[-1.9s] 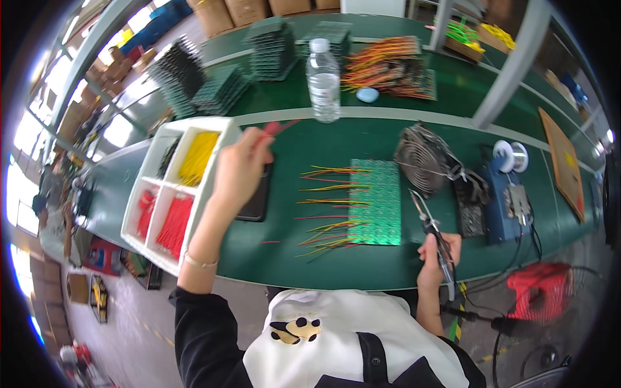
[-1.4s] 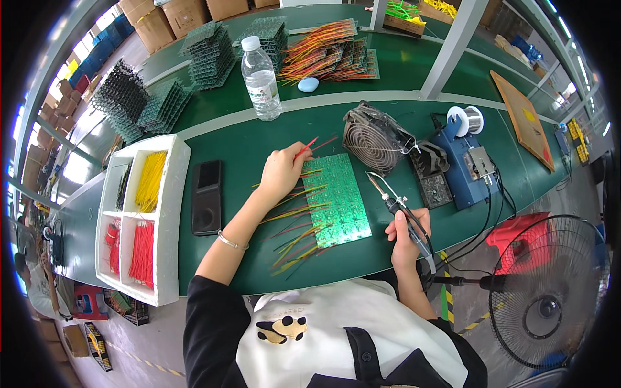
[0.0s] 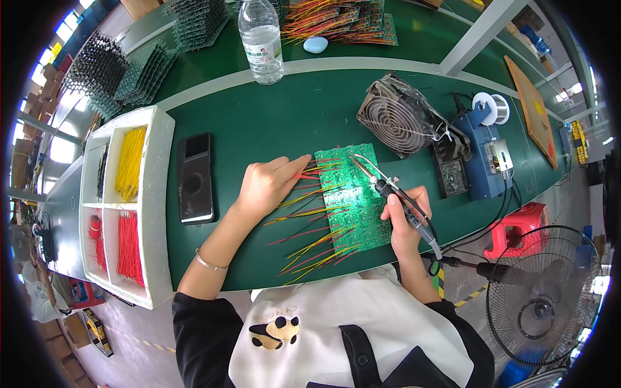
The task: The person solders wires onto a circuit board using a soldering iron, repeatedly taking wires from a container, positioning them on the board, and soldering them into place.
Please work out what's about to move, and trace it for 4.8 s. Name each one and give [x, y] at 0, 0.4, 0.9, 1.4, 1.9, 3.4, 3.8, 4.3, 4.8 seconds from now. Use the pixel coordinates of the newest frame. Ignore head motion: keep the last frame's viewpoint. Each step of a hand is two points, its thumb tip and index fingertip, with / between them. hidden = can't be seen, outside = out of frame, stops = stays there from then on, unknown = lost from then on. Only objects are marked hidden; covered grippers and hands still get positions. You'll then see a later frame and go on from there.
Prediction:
soldering iron: [396, 199] [394, 199] [393, 198] [398, 199] [415, 214] [409, 217] [405, 218] [398, 220] [396, 219]
small bunch of red wires: [310, 165] [313, 165] [314, 166] [313, 165] [297, 167] [324, 179] stops
left hand: [298, 171]/[306, 158] [300, 173]/[311, 159] [301, 174]/[312, 160] [301, 175]/[313, 158] [289, 173]/[289, 155] [315, 184]/[319, 178] [314, 181]/[318, 177] stops
right hand: [390, 197]/[398, 199] [387, 199]/[396, 201] [386, 199]/[395, 202] [396, 197]/[402, 199] [411, 213]/[419, 216] [407, 218]/[413, 222] [402, 218]/[409, 220] [393, 221]/[403, 220] [389, 222]/[400, 220]

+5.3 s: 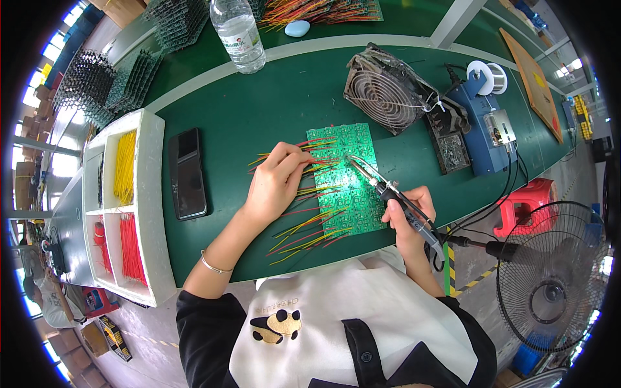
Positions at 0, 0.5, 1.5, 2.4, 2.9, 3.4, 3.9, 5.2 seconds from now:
soldering iron: [396, 199] [408, 198] [383, 171] [404, 205] [395, 206] [388, 208] [384, 214] [384, 213]
green circuit board: [346, 178] [346, 178] [339, 167] stops
small bunch of red wires: [315, 162] [306, 162] [342, 223] [314, 165] stops
left hand: [303, 164]/[308, 161] [293, 161]/[298, 159] [327, 215]/[331, 209] [300, 169]/[305, 164] [296, 171]/[302, 165] [298, 175]/[302, 170] stops
right hand: [389, 203]/[399, 201] [402, 198]/[410, 199] [373, 169]/[384, 164] [401, 206]/[409, 206] [393, 205]/[401, 207] [381, 212]/[392, 209] [376, 215]/[387, 213] [377, 216]/[388, 213]

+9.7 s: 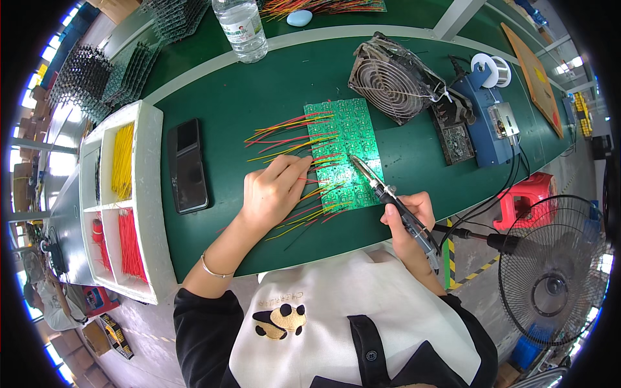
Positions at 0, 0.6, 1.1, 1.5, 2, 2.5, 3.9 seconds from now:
soldering iron: [394, 203] [393, 202] [391, 202] [402, 206] [420, 208] [408, 217] [396, 221]
small bunch of red wires: [315, 158] [316, 158] [316, 158] [314, 157] [322, 183] [322, 179] [325, 180]
left hand: [303, 170]/[308, 161] [303, 170]/[309, 160] [303, 170]/[308, 161] [299, 167]/[303, 161] [306, 191]/[314, 186] [305, 189]/[313, 179] [307, 193]/[319, 181]

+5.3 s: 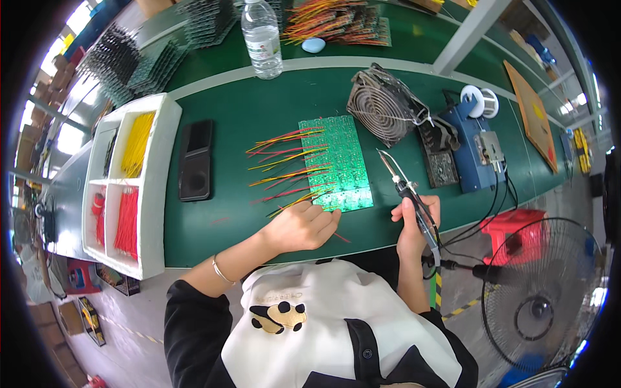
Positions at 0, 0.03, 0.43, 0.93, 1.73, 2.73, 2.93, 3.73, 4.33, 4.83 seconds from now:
soldering iron: [411, 200] [414, 195] [411, 192] [409, 199] [377, 196] [394, 205] [394, 205] [375, 218] stops
green circuit board: [336, 163] [336, 163] [336, 163] [336, 163] [322, 145] stops
small bunch of red wires: [339, 235] [340, 231] [339, 219] [311, 199] [308, 194] [312, 179] stops
left hand: [321, 223]/[335, 214] [324, 219]/[334, 211] [323, 205]/[333, 197] [309, 186]/[305, 180] [301, 192]/[299, 186] [303, 185]/[310, 180] stops
right hand: [404, 200]/[413, 200] [407, 198]/[415, 198] [408, 193]/[415, 196] [405, 200]/[413, 200] [364, 192]/[376, 184] [388, 206]/[397, 201] [388, 206]/[397, 202] [374, 216]/[381, 218] stops

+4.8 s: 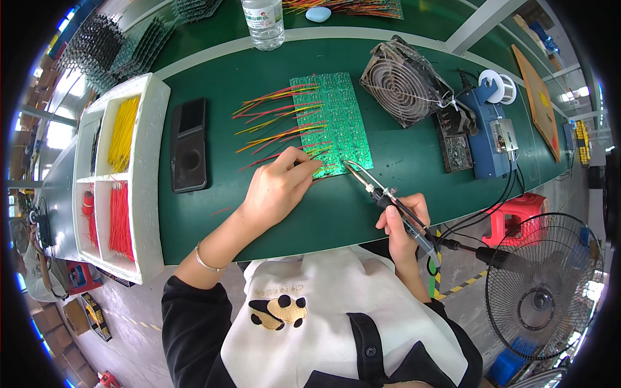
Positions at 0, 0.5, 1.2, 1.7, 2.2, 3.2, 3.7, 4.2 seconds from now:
soldering iron: [391, 206] [389, 206] [392, 206] [391, 207] [419, 200] [428, 180] stops
small bunch of red wires: [324, 166] [325, 164] [325, 164] [324, 165] [305, 212] stops
left hand: [308, 173]/[317, 166] [307, 173]/[317, 165] [308, 172]/[318, 165] [308, 173]/[318, 165] [313, 171]/[318, 157] [277, 212]/[265, 174] [106, 219]/[102, 217] [90, 216]/[90, 213]
right hand: [389, 208]/[395, 206] [388, 208]/[394, 207] [392, 206]/[398, 207] [391, 208]/[397, 208] [423, 202]/[426, 201] [429, 171]/[425, 179] stops

